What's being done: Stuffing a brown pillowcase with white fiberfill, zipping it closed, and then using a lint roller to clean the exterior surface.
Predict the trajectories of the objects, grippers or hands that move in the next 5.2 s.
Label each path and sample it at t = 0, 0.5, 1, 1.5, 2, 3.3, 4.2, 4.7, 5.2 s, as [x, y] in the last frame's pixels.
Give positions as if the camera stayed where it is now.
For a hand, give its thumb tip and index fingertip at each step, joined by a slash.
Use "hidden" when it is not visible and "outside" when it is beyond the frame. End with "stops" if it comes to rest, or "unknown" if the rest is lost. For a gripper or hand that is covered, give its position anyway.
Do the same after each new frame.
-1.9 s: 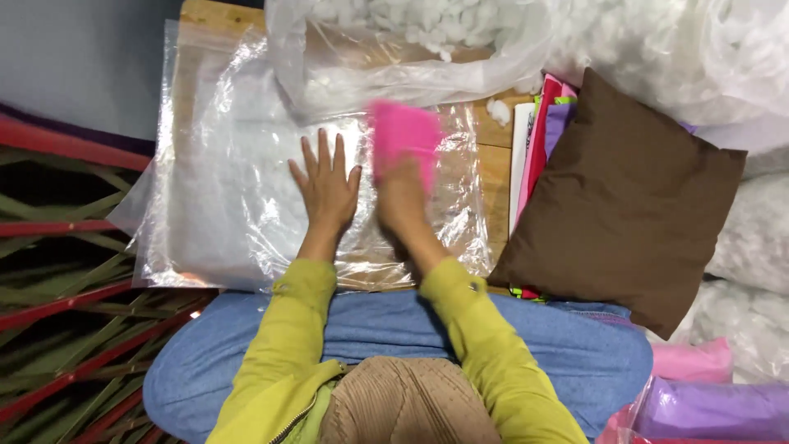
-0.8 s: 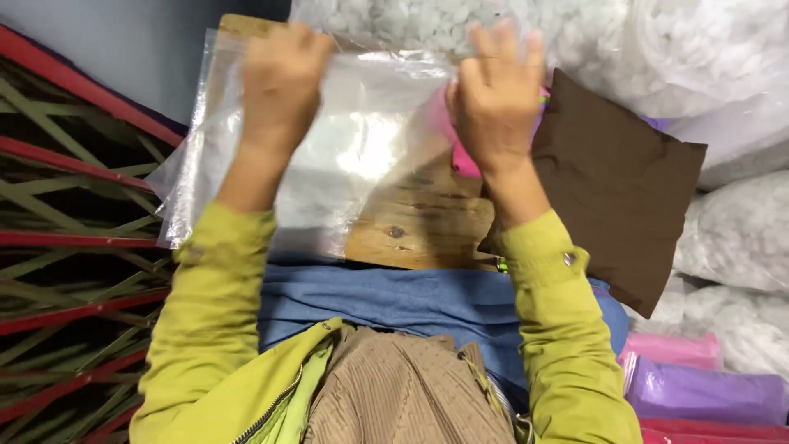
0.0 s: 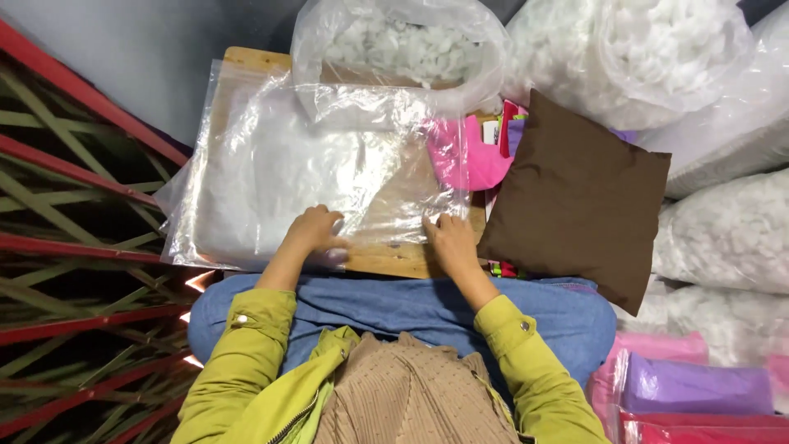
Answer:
pink cloth: [466, 157] [410, 128] [316, 179] [347, 176] [362, 142] [411, 77] [413, 208] [405, 144] [395, 96]
clear plastic packaging bag: [351, 169] [334, 179] [345, 195] stops
left hand: [348, 245]/[339, 220] [389, 228]/[382, 193] [304, 213]/[293, 199] [293, 229]/[273, 211] [299, 207]/[280, 188] [299, 165]/[277, 145] [318, 231]/[301, 211] [309, 217]/[288, 199] [261, 177]/[237, 157]
right hand: [430, 228]/[425, 222] [451, 164]/[444, 157] [354, 220]/[365, 196] [342, 191]/[347, 188] [376, 185]/[381, 167] [436, 119]/[439, 106] [408, 233]/[409, 226] [412, 198]/[416, 181] [416, 168]/[417, 160]

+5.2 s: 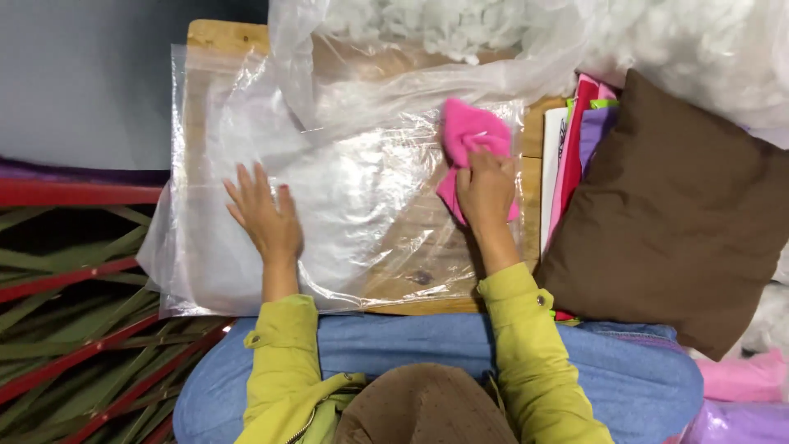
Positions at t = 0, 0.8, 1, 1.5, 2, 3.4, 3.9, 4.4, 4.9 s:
pink cloth: [476, 148] [418, 126] [487, 165] [451, 217] [426, 210] [475, 197] [485, 207] [590, 110] [590, 110]
clear plastic packaging bag: [385, 212] [385, 212] [385, 212] [385, 212] [385, 212] [385, 212] [385, 212] [387, 179] [383, 162]
left hand: [287, 187]/[259, 164] [317, 163]/[298, 135] [314, 207]/[288, 190] [360, 254]/[334, 228] [370, 217]/[344, 190] [379, 222]/[353, 197] [389, 230]/[382, 210] [442, 204]/[451, 185] [395, 188]/[363, 147]
right hand: [464, 166]/[465, 156] [424, 150]/[424, 143] [474, 174]/[478, 168] [436, 232]/[435, 227] [399, 220]/[397, 215] [468, 216]/[476, 205] [476, 215]/[479, 211] [519, 186]/[522, 121] [504, 200]/[521, 160]

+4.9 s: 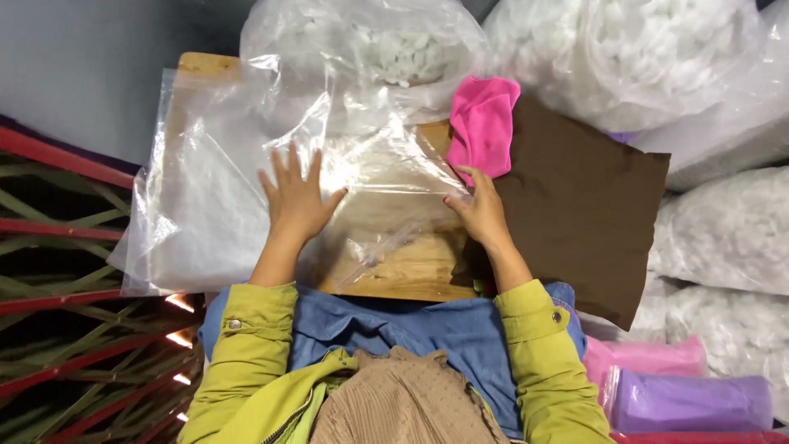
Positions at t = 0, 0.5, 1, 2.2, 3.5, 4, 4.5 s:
clear plastic packaging bag: [339, 173] [316, 191] [295, 160] stops
brown pillow: [570, 212] [570, 212] [585, 223] [494, 205] [546, 211] [552, 206] [576, 218]
left hand: [346, 191]/[317, 155] [383, 252]/[370, 208] [495, 253]/[483, 209] [450, 250]/[464, 218] [503, 186]/[497, 186] [522, 228]/[522, 178] [537, 201]/[537, 195]
right hand: [444, 203]/[457, 168] [443, 218]/[438, 188] [579, 219]/[595, 202] [531, 217]/[530, 202] [586, 233]/[587, 206] [576, 241]/[622, 204] [611, 222]/[610, 224]

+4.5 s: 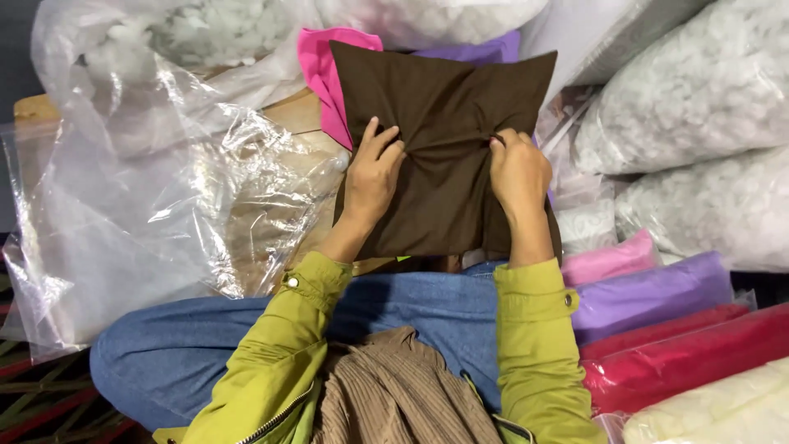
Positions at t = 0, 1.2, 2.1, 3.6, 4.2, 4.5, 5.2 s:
clear plastic packaging bag: [185, 179] [185, 179] [185, 179] [171, 229] [137, 236] [142, 243] [133, 240]
brown pillow: [444, 154] [434, 159] [444, 167] [344, 188] [329, 202] [343, 213] [364, 224]
left hand: [405, 149]/[402, 144] [403, 200]/[388, 164] [393, 147]/[391, 147] [304, 246]/[306, 229] [225, 203]/[249, 193] [248, 208]/[263, 190] [245, 209]/[231, 185]
right hand: [494, 143]/[498, 144] [470, 162]/[499, 121] [496, 164]/[492, 144] [377, 212]/[321, 186] [318, 245]/[278, 243] [344, 285]/[300, 272] [355, 185]/[337, 167]

